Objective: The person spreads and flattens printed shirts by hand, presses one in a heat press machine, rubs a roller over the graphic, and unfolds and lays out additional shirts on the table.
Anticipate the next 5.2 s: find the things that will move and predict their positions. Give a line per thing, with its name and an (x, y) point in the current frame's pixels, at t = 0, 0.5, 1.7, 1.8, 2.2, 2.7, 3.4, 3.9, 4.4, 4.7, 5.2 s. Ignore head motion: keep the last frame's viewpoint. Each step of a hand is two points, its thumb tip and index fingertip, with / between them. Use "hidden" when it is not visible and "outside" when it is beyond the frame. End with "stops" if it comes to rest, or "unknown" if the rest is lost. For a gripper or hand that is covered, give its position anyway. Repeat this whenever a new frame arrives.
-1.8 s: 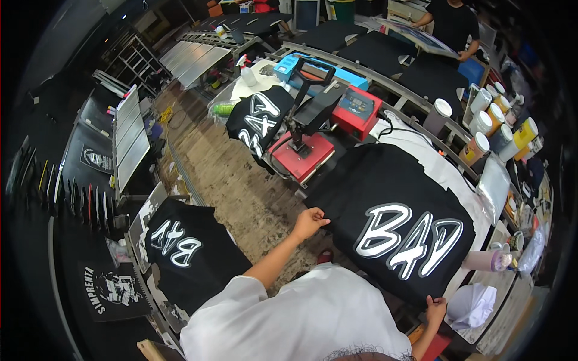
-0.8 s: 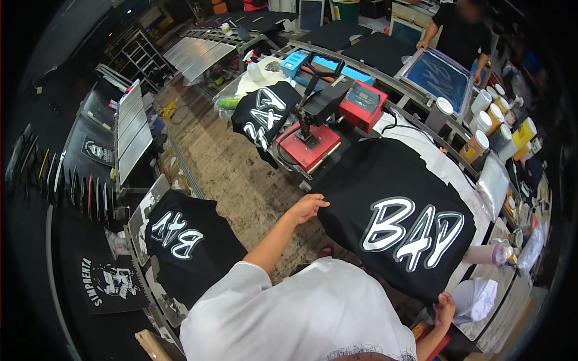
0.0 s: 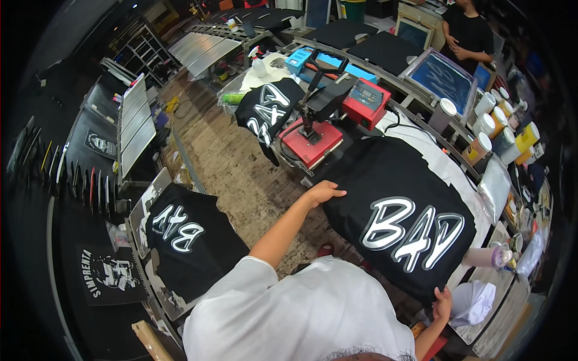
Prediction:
black shirt with BAD print: (401, 217) (402, 217) (402, 216) (403, 214) (414, 217) (417, 221) (419, 223) (431, 232) (428, 228) (431, 223) (317, 164)
left hand: (342, 190)/(338, 189) (348, 185)/(345, 186) (335, 185)/(330, 180) (333, 187)/(328, 183) (334, 183)/(331, 184) (323, 200)/(322, 192) (320, 179)/(316, 178) (401, 241)/(410, 219) (369, 226)/(374, 199) (383, 222)/(384, 198) (289, 190)/(278, 187)
right hand: (436, 286)/(436, 279) (443, 282)/(440, 277) (447, 282)/(444, 280) (444, 282)/(441, 278) (443, 287)/(442, 285) (430, 296)/(432, 291) (433, 299)/(435, 300) (401, 245)/(421, 234) (412, 271)/(435, 261) (423, 252)/(446, 242) (436, 207)/(452, 195)

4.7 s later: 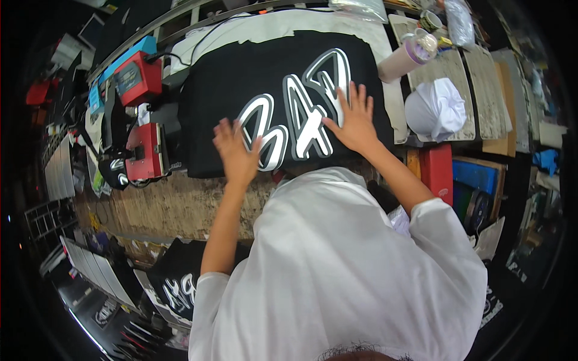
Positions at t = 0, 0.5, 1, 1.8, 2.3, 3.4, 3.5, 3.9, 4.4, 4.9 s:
black shirt with BAD print: (284, 101) (152, 179) (152, 179) (152, 179) (152, 179) (152, 179) (152, 179) hidden hidden hidden
black shirt with BAD print: (179, 280) (179, 280) (179, 280) (181, 312) (133, 320) (147, 325) (162, 327) (216, 340) (260, 324) outside
left hand: (259, 136)/(236, 119) (179, 198)/(174, 204) (204, 270)/(210, 275) (228, 313)/(236, 313) (158, 267)/(156, 266) (203, 309)/(204, 307) (212, 294)/(208, 298) (252, 298)/(251, 304) (291, 280)/(291, 280) (350, 332)/(352, 334)
right hand: (326, 118)/(341, 86) (298, 66)/(302, 40) (234, 148)/(219, 131) (196, 200)/(196, 198) (184, 221)/(177, 220) (186, 290)/(185, 288) (204, 303)/(200, 301) (255, 311)/(252, 309) (240, 300)/(241, 303) (221, 338)/(222, 346)

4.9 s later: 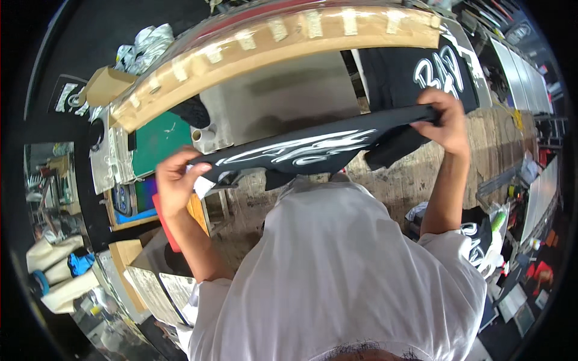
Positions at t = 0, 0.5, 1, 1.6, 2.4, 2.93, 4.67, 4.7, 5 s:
black shirt with BAD print: (312, 149) (326, 140) (335, 144) (290, 188) (291, 133) (303, 105) (295, 91) (294, 92) (295, 102)
left hand: (208, 165)/(203, 160) (254, 132)/(254, 134) (289, 142)/(280, 142) (163, 210)/(154, 207) (218, 121)/(220, 119) (236, 55)/(232, 55) (234, 150)/(234, 148) (233, 151)/(232, 150) (236, 167)/(235, 167)
right hand: (417, 122)/(420, 108) (379, 88)/(376, 79) (380, 81)/(380, 73) (460, 139)/(467, 123) (373, 83)/(370, 79) (321, 31)/(322, 25) (374, 137)/(361, 136) (375, 136)/(368, 130) (386, 156)/(379, 156)

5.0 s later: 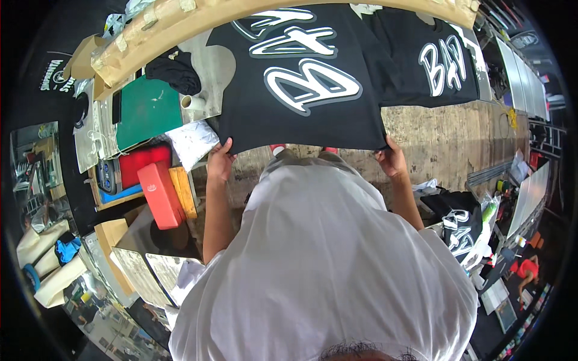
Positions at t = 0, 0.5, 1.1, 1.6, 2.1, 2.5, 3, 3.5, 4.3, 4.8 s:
black shirt with BAD print: (298, 68) (297, 71) (295, 74) (294, 69) (296, 76) (298, 74) (294, 72) (295, 69) (295, 63) (338, 105)
left hand: (229, 136)/(228, 137) (220, 141)/(218, 141) (209, 137)/(206, 135) (252, 101)/(238, 93) (266, 5)/outside (337, 121)/(337, 89) (248, 134)/(228, 113) (231, 145)/(227, 141) (220, 145)/(217, 147) (233, 162)/(232, 161)
right hand: (388, 133)/(381, 132) (383, 140)/(378, 139) (372, 159)/(367, 161) (376, 164)/(376, 167) (372, 192)/(369, 192) (374, 177)/(375, 174) (368, 122)/(374, 113) (369, 128)/(377, 129) unknown

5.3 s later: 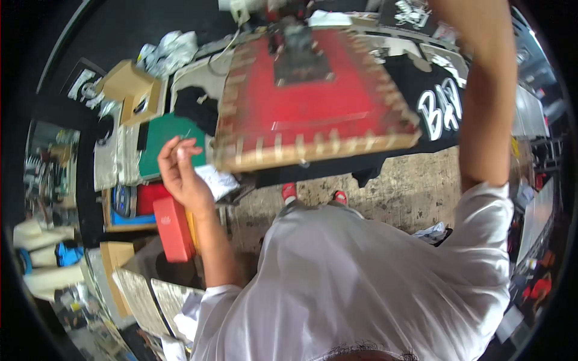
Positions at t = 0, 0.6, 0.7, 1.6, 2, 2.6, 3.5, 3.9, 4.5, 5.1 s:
red heat press lid with taped edges and handle: (312, 95) (296, 110) (300, 108) (284, 106) (300, 105) stops
left hand: (180, 155)/(176, 143) (331, 159)/(328, 119) (331, 157)/(328, 120) (318, 149)/(316, 125) (324, 147)/(317, 122) stops
right hand: (376, 37)/(389, 14) (305, 154)/(307, 139) (306, 153)/(307, 138) (301, 151)/(304, 138) (310, 151)/(307, 134) (309, 146)/(307, 137) stops

